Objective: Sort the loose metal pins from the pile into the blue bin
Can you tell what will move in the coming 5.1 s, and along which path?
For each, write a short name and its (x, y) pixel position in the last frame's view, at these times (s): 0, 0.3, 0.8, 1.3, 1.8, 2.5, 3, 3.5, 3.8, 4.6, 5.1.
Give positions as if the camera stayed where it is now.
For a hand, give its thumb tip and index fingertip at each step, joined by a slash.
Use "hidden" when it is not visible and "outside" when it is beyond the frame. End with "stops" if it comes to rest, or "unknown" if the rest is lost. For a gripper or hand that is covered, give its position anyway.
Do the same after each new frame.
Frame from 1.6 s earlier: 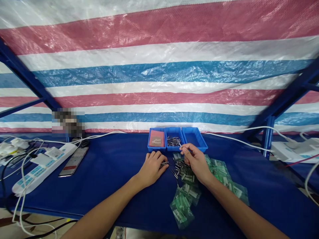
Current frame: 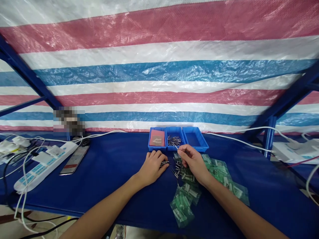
small metal pin: (177, 147) (178, 146) (179, 146) (178, 148) (176, 150) (183, 143) (181, 148) (180, 146) (175, 153) (173, 159) (175, 158)
right hand: (178, 150)/(179, 152) (180, 148)/(178, 152) (180, 148)/(181, 151) (178, 150)/(180, 151) (177, 152)/(179, 153) (185, 147)/(182, 147) (182, 147)/(181, 154) (182, 146)/(180, 148) (176, 153)/(177, 155) (175, 159)/(176, 163) (177, 155)/(176, 157)

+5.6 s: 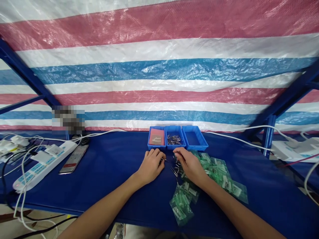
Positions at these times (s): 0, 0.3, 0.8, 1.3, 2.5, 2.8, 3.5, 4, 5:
small metal pin: (174, 157) (174, 155) (176, 151) (176, 151) (178, 149) (178, 149) (178, 150) (178, 149) (178, 146)
right hand: (177, 153)/(173, 154) (177, 153)/(173, 152) (179, 151)/(173, 148) (179, 151)/(174, 147) (178, 150)/(176, 148) (179, 150)/(176, 148) (179, 149)/(178, 152) (179, 149)/(177, 151) (180, 146)/(178, 148)

